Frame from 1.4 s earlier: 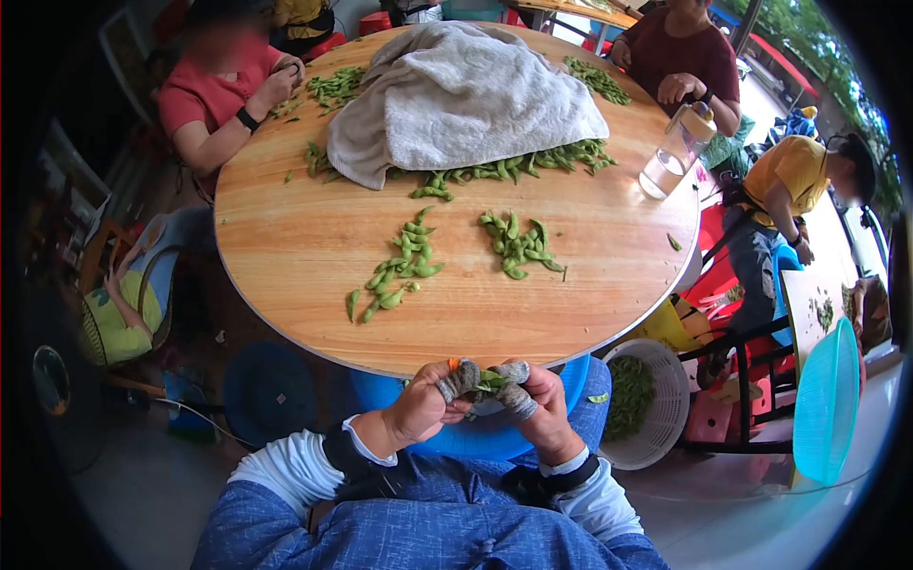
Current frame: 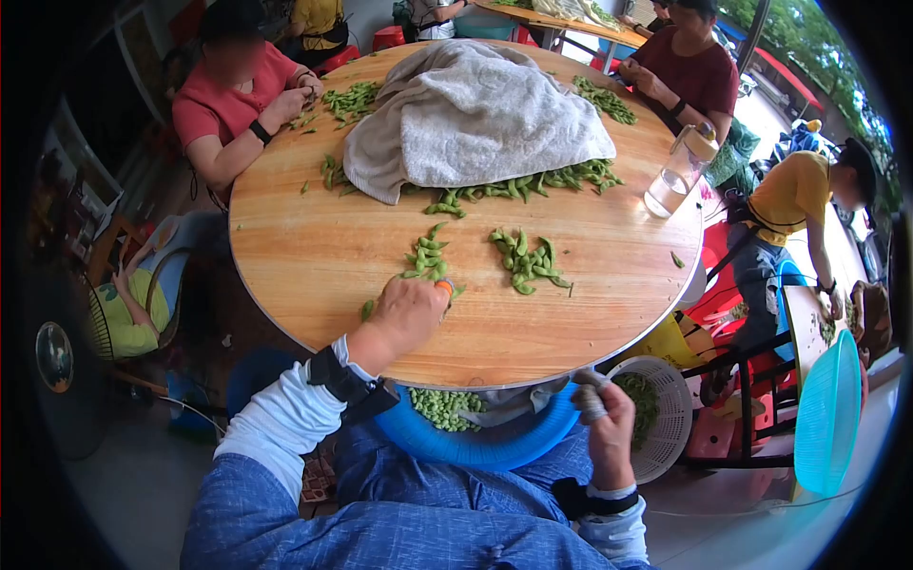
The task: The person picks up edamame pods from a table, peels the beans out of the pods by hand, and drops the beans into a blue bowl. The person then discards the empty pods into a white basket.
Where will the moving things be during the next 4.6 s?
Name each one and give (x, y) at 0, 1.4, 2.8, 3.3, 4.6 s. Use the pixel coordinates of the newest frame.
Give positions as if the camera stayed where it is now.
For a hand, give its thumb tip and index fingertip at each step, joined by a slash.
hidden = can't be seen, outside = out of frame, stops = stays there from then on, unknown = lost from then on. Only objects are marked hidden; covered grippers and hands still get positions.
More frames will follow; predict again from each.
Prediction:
green edamame pod: (451, 292) (514, 385) (571, 398) hidden hidden
few green edamame pods: (426, 278) (426, 278) (426, 278) (453, 277) (524, 396)
left hand: (441, 303)/(435, 297) (491, 405)/(504, 388) (455, 388)/(471, 378) (453, 277)/(448, 271) (491, 415)/(511, 397)
right hand: (585, 388)/(578, 375) (523, 400)/(511, 387) (573, 403)/(573, 393) (586, 394)/(588, 378) (542, 400)/(524, 399)

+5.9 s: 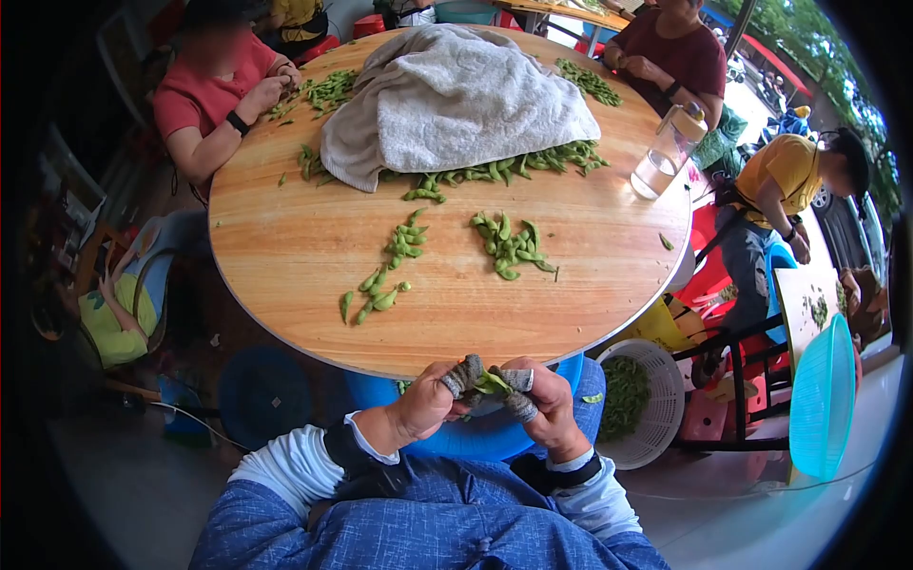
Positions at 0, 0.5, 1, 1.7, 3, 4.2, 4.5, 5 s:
few green edamame pods: (491, 382) (505, 379) (496, 380) (485, 381) (466, 403) hidden hidden hidden
green edamame pod: (385, 301) (385, 301) (385, 301) (385, 301) (385, 301) (385, 301) (399, 320) (480, 379)
left hand: (472, 366)/(485, 382) (492, 402)/(506, 390) (491, 386)/(494, 393) (470, 397)/(475, 375) (472, 390)/(473, 389) (385, 335)/(382, 325) (379, 336)/(377, 322) (459, 389)/(466, 372)
right hand: (505, 394)/(497, 379) (520, 386)/(501, 378) (516, 385)/(499, 378) (509, 383)/(501, 379) (482, 419)/(487, 411) (422, 314)/(411, 289) (437, 337)/(424, 320) (491, 383)/(478, 355)

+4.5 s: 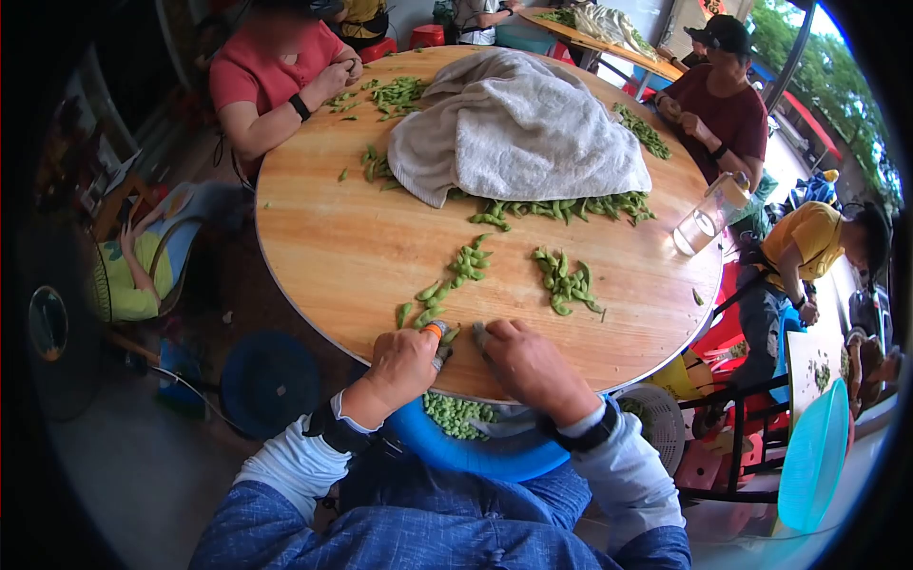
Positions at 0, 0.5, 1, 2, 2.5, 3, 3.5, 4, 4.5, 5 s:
green edamame pod: (447, 336) (521, 404) (529, 408) (531, 410) (533, 404) (516, 417) hidden hidden hidden hidden
few green edamame pods: (430, 322) (430, 322) (430, 322) (430, 322) (430, 322) (430, 322) (430, 322) (446, 326) (532, 412) (537, 412)
left hand: (435, 350)/(434, 337) (512, 411)/(520, 396) (526, 419)/(535, 403) (524, 430)/(542, 414) (536, 413)/(541, 403) (512, 417)/(522, 418) (504, 430)/(515, 412) (450, 331)/(436, 323) (526, 404)/(516, 414) (531, 420)/(524, 414)
right hand: (496, 360)/(485, 342) (549, 409)/(537, 382) (555, 410)/(547, 387) (549, 418)/(541, 405) (554, 418)/(545, 405) (529, 434)/(529, 421) (632, 422)/(635, 414) (596, 412)/(592, 399) (553, 415)/(538, 409) (545, 415)/(537, 404)

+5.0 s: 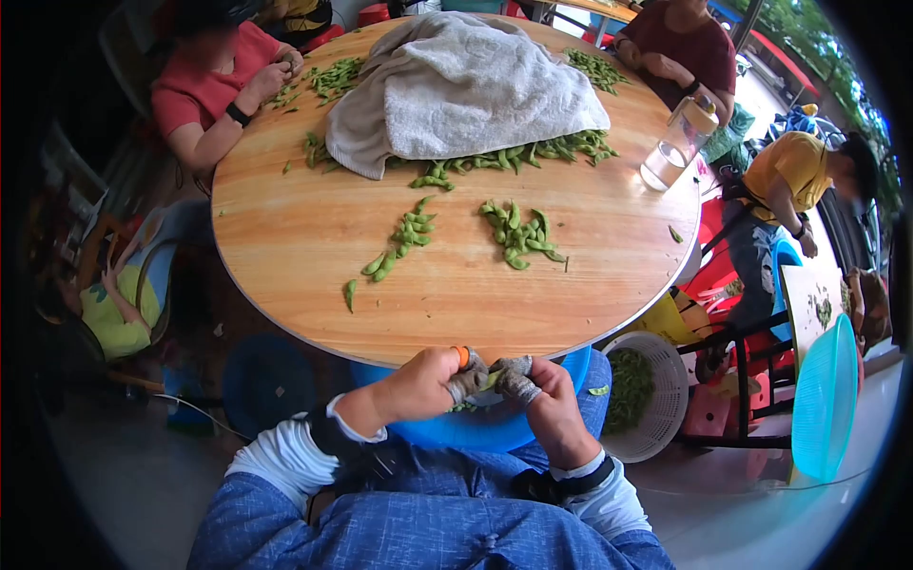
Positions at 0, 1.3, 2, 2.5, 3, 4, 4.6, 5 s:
few green edamame pods: (488, 380) (500, 383) (518, 371) (518, 367) (518, 364) (515, 373) (495, 384) (500, 383)
left hand: (489, 389)/(483, 382) (482, 380)/(500, 373) (479, 395)/(503, 354) (476, 397)/(487, 372) (478, 396)/(483, 381) (490, 372)/(502, 374) (484, 404)/(496, 386) (490, 414)/(505, 388)
right hand: (504, 381)/(494, 370) (515, 386)/(513, 376) (526, 383)/(512, 372) (519, 383)/(507, 378) (515, 389)/(506, 371) (507, 395)/(500, 378) (500, 412)/(496, 403) (504, 403)/(495, 396)

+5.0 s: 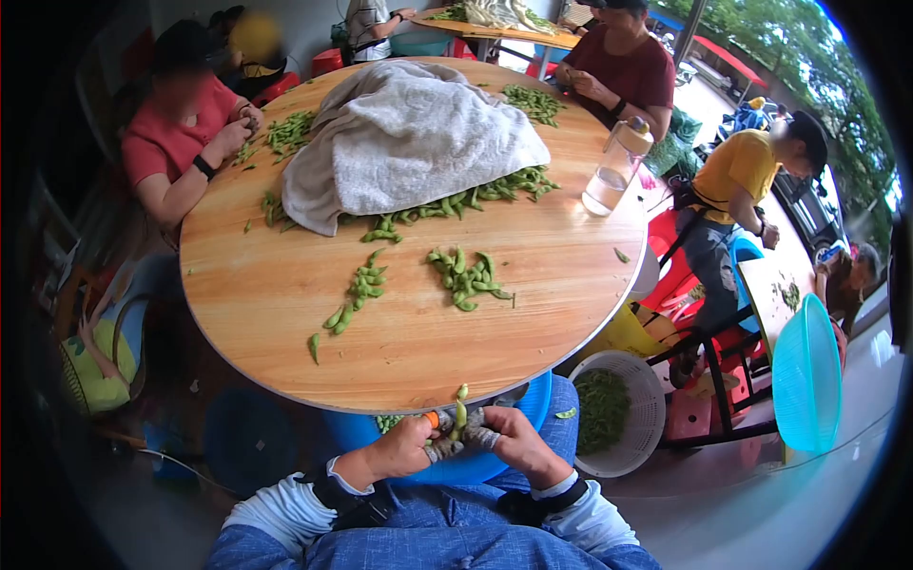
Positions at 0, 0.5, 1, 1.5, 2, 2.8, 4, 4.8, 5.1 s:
few green edamame pods: (340, 319) (340, 319) (340, 319) (346, 322) (442, 406) (456, 410) (441, 409) (449, 403) (455, 408)
left hand: (456, 447)/(466, 421) (442, 438)/(449, 428) (432, 456)/(444, 442) (345, 331)/(338, 324) (440, 416)/(439, 389) (423, 431)/(423, 416) (424, 416)/(438, 401) (438, 417)/(445, 402) (445, 420)/(451, 409)
right hand: (467, 435)/(458, 429) (467, 443)/(458, 436) (592, 397)/(586, 395) (471, 398)/(463, 383) (466, 400)/(452, 383) (467, 421)/(457, 407) (455, 427)/(448, 410) (474, 398)/(460, 397) (467, 411)/(449, 395)

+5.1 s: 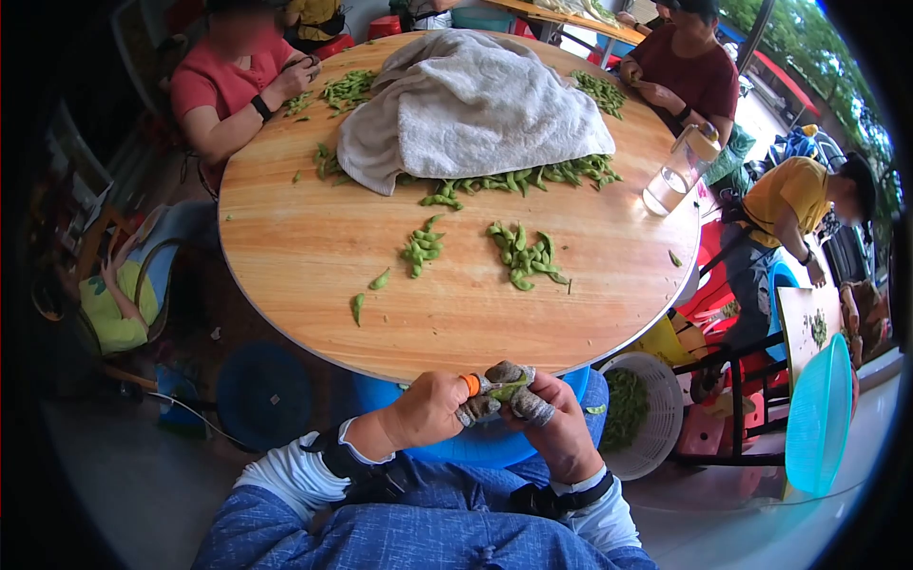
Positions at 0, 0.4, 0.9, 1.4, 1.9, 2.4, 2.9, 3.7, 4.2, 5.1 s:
left hand: (492, 401)/(499, 390) (494, 414)/(501, 401) (493, 407)/(498, 410) (486, 409)/(487, 397) (488, 387)/(493, 380) (482, 384)/(491, 372) (493, 386)/(499, 384) (494, 401)/(497, 389) stops
right hand: (520, 394)/(502, 375) (521, 406)/(503, 387) (514, 393)/(500, 375) (511, 404)/(498, 383) (497, 403)/(498, 380) (518, 382)/(505, 372) (602, 404)/(604, 382) (513, 415)/(506, 388) (513, 411)/(507, 386) (505, 408)/(504, 388)

